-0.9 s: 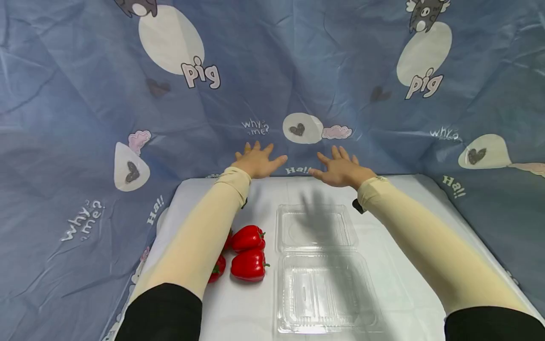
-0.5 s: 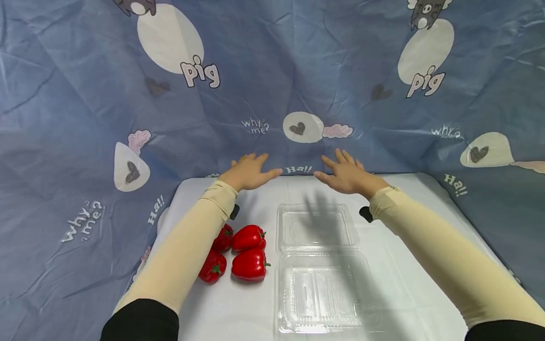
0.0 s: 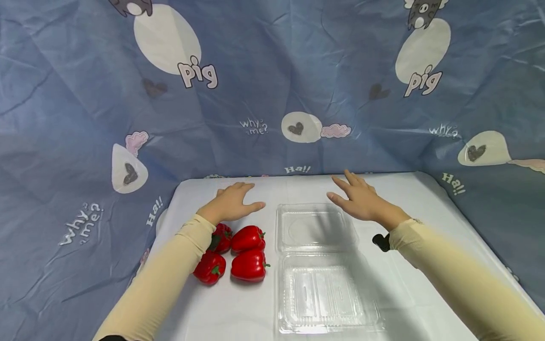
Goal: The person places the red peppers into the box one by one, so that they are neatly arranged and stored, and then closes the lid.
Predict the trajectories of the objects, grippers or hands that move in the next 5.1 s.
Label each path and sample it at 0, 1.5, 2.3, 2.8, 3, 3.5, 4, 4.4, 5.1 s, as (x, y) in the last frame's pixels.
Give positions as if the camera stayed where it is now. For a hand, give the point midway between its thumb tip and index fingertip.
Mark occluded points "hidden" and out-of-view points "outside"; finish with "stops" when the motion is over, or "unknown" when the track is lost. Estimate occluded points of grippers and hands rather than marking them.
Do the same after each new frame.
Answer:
red bell pepper: (248, 240) (252, 235) (253, 230) (258, 224) (264, 224) (282, 225) (295, 227) (301, 232) (328, 251)
left hand: (253, 193) (252, 236) (254, 230) (258, 223) (264, 223) (282, 226) (295, 229) (301, 233) (328, 254)
right hand: (325, 185) (359, 256) (356, 270) stops

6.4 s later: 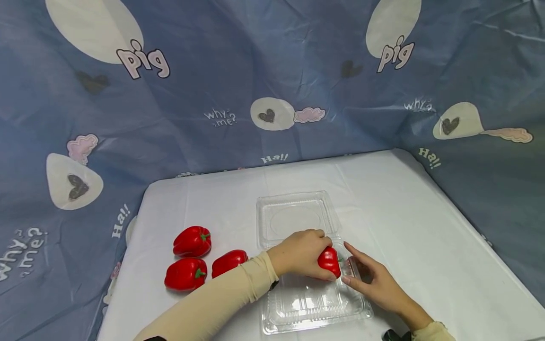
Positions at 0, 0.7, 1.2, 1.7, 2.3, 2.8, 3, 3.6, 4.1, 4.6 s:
left hand: (325, 265) (328, 264) (328, 263) (329, 261) (321, 248) (301, 235) (290, 233) (258, 227) (242, 233) (239, 246)

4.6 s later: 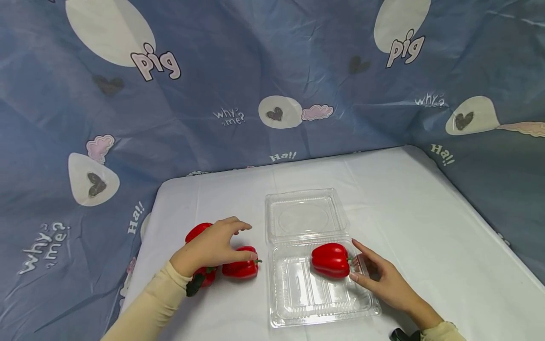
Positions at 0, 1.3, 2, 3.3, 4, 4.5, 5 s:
red bell pepper: (240, 263) (245, 260) (244, 254) (272, 246) (300, 249) (303, 254) (303, 256)
left hand: (248, 242) (250, 265) (248, 259) (277, 251) (303, 255) (306, 261) (305, 261)

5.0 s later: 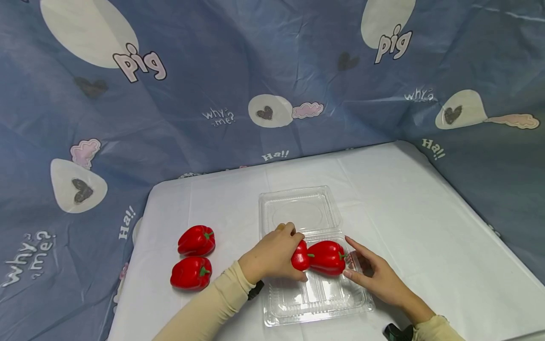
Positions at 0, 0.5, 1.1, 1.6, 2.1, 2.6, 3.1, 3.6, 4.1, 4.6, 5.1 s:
left hand: (299, 260) (297, 258) (298, 260) (297, 252) (267, 233) (222, 229) (202, 230) (197, 234) (201, 237) stops

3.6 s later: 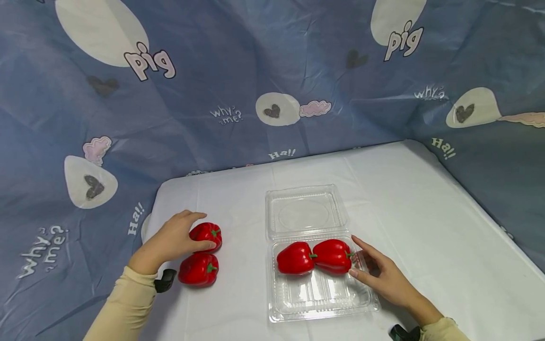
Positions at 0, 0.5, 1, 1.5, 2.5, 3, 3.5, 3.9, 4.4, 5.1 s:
red bell pepper: (204, 237) (207, 235) (208, 234) (208, 233) (213, 224) (261, 236) (294, 246) (315, 256) (337, 269) (352, 285)
left hand: (204, 231) (208, 234) (209, 236) (210, 235) (213, 224) (259, 238) (291, 249) (311, 257) (330, 269) (344, 285)
right hand: (347, 255) (346, 254) (346, 254) (346, 254) (347, 254) (347, 254) (347, 254) (347, 254) (354, 249) (357, 247)

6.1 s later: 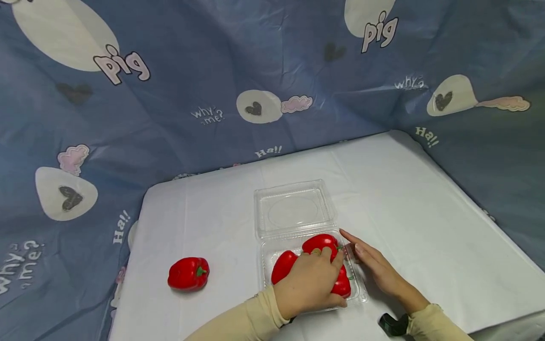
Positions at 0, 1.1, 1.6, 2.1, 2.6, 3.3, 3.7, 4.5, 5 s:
red bell pepper: (336, 282) (338, 288) (336, 290) (335, 288) (328, 284) (321, 283) stops
left hand: (339, 277) (338, 289) (333, 286) (329, 282) (322, 283) (224, 252) (188, 257) (180, 271) (180, 274)
right hand: (344, 240) (337, 242) (334, 242) (334, 243) (332, 245) (330, 248) (331, 244) stops

